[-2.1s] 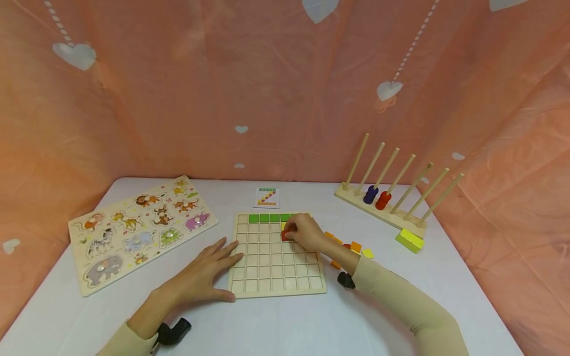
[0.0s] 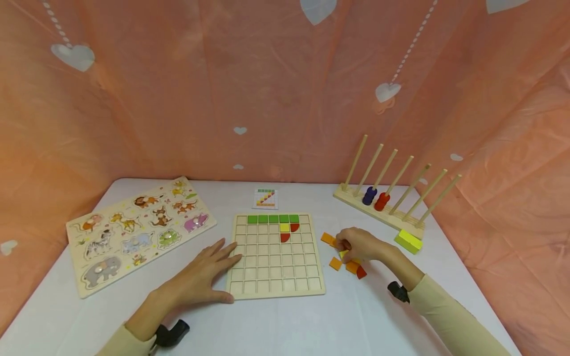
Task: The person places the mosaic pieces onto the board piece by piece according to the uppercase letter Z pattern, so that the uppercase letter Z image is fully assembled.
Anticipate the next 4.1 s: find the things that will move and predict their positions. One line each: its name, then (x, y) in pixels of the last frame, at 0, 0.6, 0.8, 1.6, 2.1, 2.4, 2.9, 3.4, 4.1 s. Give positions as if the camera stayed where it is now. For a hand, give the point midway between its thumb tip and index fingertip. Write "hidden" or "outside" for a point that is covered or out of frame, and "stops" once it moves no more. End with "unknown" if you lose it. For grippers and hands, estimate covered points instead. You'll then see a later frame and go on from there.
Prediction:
yellow square tile: (343, 254) (290, 235) (276, 236) stops
right hand: (337, 257) (285, 235) (271, 234) (267, 234) (311, 238) (344, 250) (348, 253) (339, 248) (333, 245)

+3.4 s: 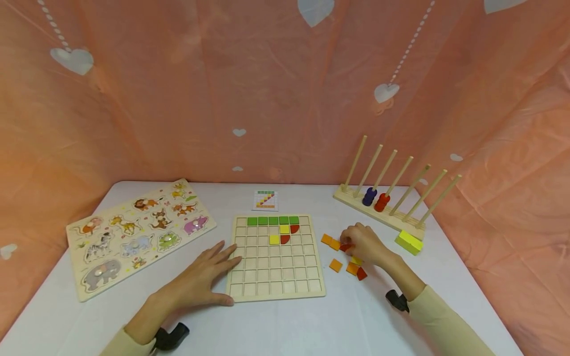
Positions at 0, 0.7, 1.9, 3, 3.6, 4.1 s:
red quarter-circle tile: (346, 247) (342, 241) (275, 248) stops
right hand: (339, 249) (333, 246) (272, 246) (279, 248) (356, 254) (362, 259)

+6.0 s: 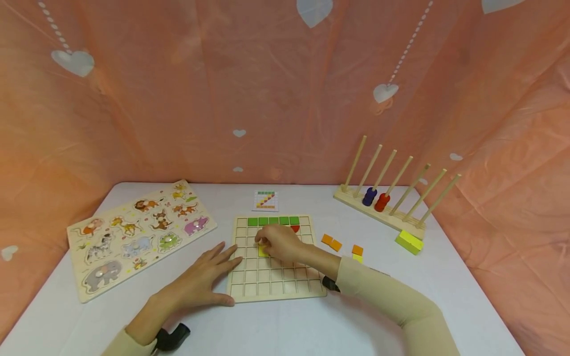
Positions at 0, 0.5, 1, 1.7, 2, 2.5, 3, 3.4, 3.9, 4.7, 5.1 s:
red quarter-circle tile: (362, 275) (362, 275) (362, 275) (363, 274) (368, 274) (369, 272) (367, 270) (366, 270) (369, 269) (274, 257) (262, 261)
right hand: (256, 247) (293, 238) (350, 272) (356, 276) (357, 276) (362, 278) (359, 276) (358, 275) (360, 276) (271, 257) (257, 261)

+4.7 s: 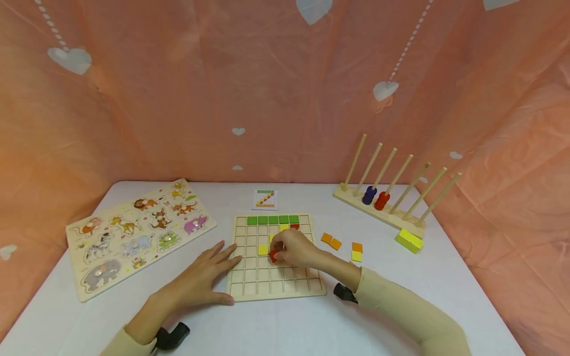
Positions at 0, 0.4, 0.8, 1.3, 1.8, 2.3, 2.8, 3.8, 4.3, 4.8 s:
red quarter-circle tile: (273, 256) (261, 260) stops
yellow square tile: (356, 256) (356, 256) (356, 256) (356, 256) (356, 256) (356, 256) (361, 257) (267, 256) (251, 262) (251, 261)
right hand: (270, 256) (256, 260) (256, 263) (256, 263) (295, 246) (348, 260) (350, 259) (263, 255) (243, 258) (248, 258)

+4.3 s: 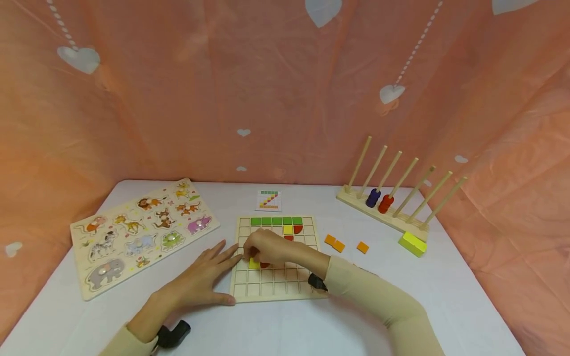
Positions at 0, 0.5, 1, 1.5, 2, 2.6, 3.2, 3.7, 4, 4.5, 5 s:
orange square tile: (340, 266) (340, 266) (340, 266) (338, 265) (337, 264) (269, 269) (254, 275) stops
right hand: (247, 260) (252, 259) (325, 252) (336, 268) (333, 266) (265, 267) (247, 274) (284, 250) (321, 239) (326, 241) (312, 242)

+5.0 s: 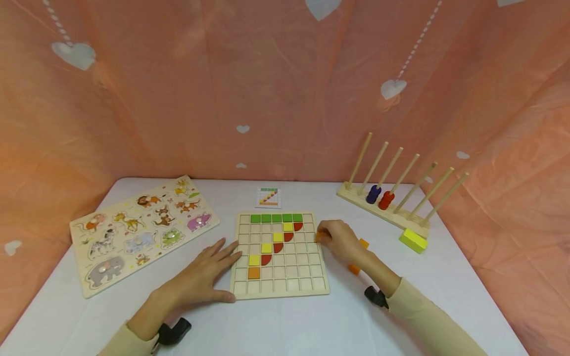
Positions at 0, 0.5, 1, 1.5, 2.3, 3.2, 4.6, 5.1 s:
orange square tile: (322, 237) (268, 271) stops
orange square tile: (339, 243) (339, 243) (339, 243) (339, 243) (339, 241) (301, 253) (279, 272) (279, 272)
right hand: (313, 240) (264, 268) (261, 273) (259, 274) (332, 243) (298, 253) (317, 257) (349, 270)

